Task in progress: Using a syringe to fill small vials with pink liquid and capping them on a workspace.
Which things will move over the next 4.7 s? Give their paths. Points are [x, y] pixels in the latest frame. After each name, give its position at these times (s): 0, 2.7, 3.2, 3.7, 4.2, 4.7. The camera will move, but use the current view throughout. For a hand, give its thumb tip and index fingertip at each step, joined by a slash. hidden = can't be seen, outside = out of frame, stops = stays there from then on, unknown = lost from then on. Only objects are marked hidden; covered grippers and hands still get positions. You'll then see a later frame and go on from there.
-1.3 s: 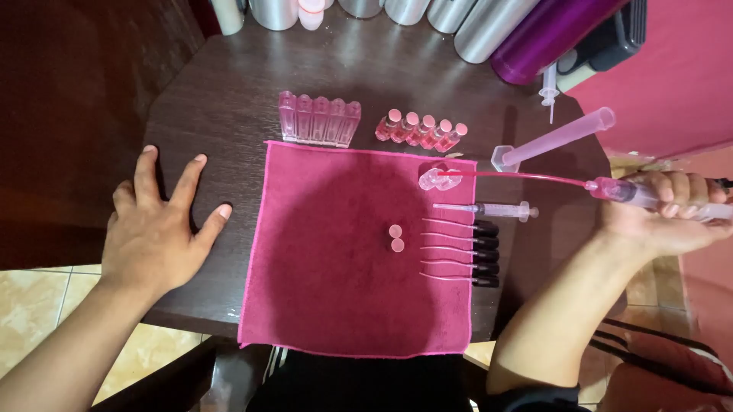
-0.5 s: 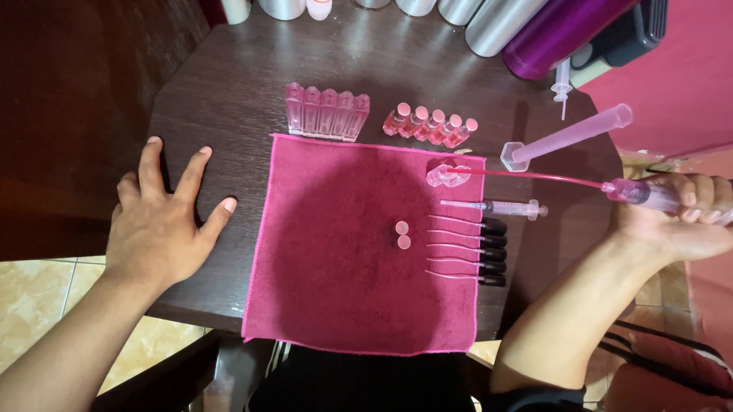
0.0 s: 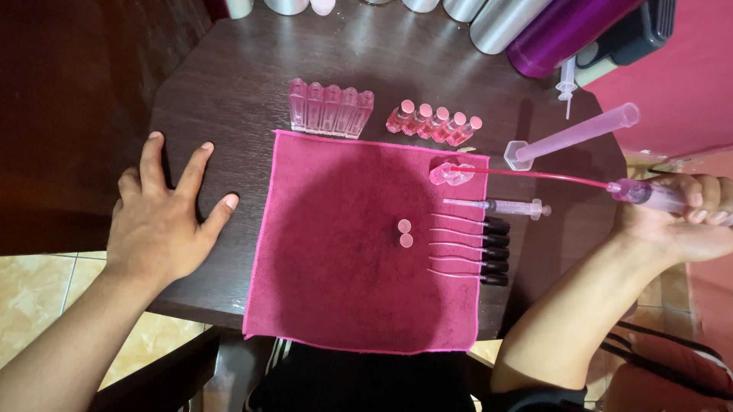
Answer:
large syringe with red tube: [657, 197] hidden hidden outside outside outside

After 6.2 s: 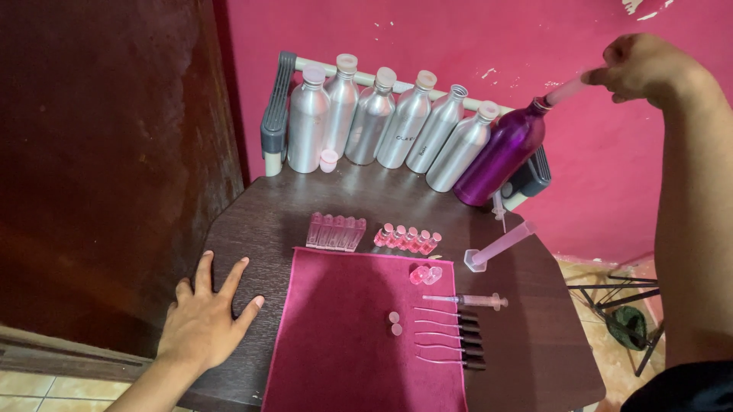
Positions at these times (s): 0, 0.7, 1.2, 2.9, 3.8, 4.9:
large syringe with red tube: [576, 86] [590, 78] [626, 82] hidden [598, 361] [595, 363]
right hand: [588, 78]/[628, 69] [591, 81]/[632, 44] [633, 77]/[662, 57] unknown

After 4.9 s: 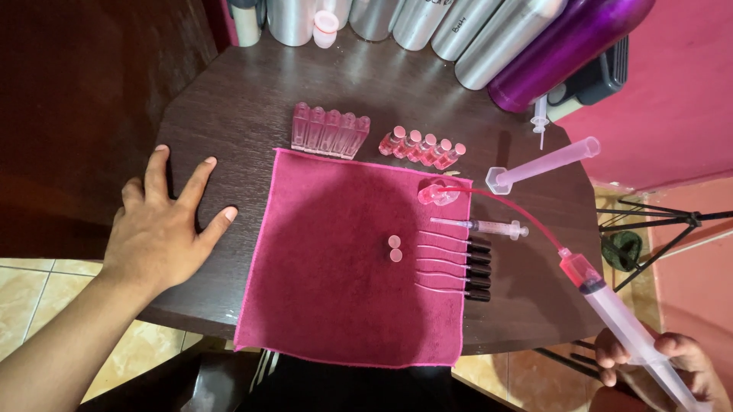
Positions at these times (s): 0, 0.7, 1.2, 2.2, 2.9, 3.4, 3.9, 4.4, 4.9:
large syringe with red tube: [614, 311] [589, 328] [581, 325] [578, 325] [577, 326] [577, 326] [575, 324] stops
right hand: [703, 394]/[662, 347] [642, 376]/[603, 372] [636, 379]/[587, 360] [620, 371]/[596, 371] [619, 370]/[577, 367] [616, 370]/[581, 371] [628, 388]/[601, 373] outside/[613, 370] outside/[608, 367]

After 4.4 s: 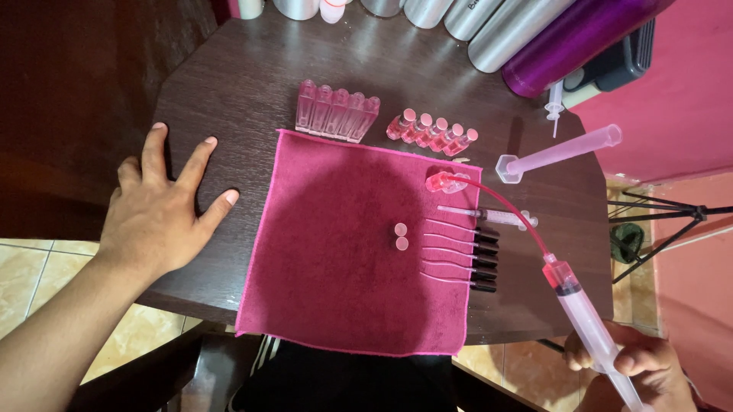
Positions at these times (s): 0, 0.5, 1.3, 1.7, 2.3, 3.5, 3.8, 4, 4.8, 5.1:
large syringe with red tube: [584, 317] [581, 315] [588, 313] [631, 324] [484, 330] [644, 307] [635, 308] [627, 306] [613, 302] [614, 303]
right hand: outside/[622, 366] outside/[618, 363] outside/[628, 367] [678, 379]/[628, 378] [556, 373]/[515, 337] [705, 405]/[694, 357] [697, 406]/[683, 355] [685, 402]/[672, 351] [663, 396]/[656, 350] [659, 394]/[653, 351]

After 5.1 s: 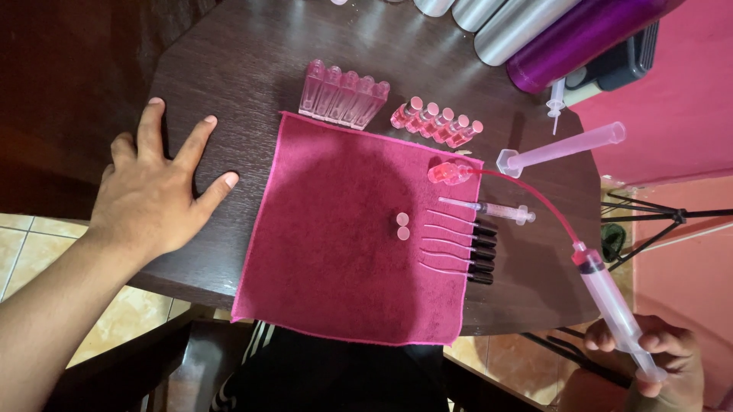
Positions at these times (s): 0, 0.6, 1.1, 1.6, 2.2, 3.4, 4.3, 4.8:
large syringe with red tube: [608, 298] [607, 299] [605, 298] [604, 296] [603, 295] outside hidden hidden
right hand: [648, 385]/[644, 345] [644, 380]/[644, 346] [642, 380]/[641, 345] [638, 378]/[639, 347] [630, 373]/[638, 347] outside unknown

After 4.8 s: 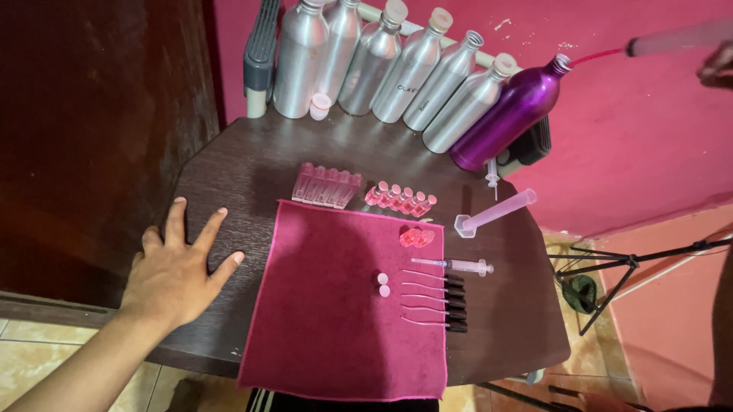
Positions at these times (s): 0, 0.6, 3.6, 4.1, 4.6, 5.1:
large syringe with red tube: hidden [614, 31] [719, 278] [540, 396] [461, 371] [462, 358]
left hand: [241, 253]/[221, 209] [242, 254]/[223, 209] [240, 269]/[226, 231] [282, 295]/[272, 321] [203, 282]/[200, 267] [213, 271]/[192, 228]

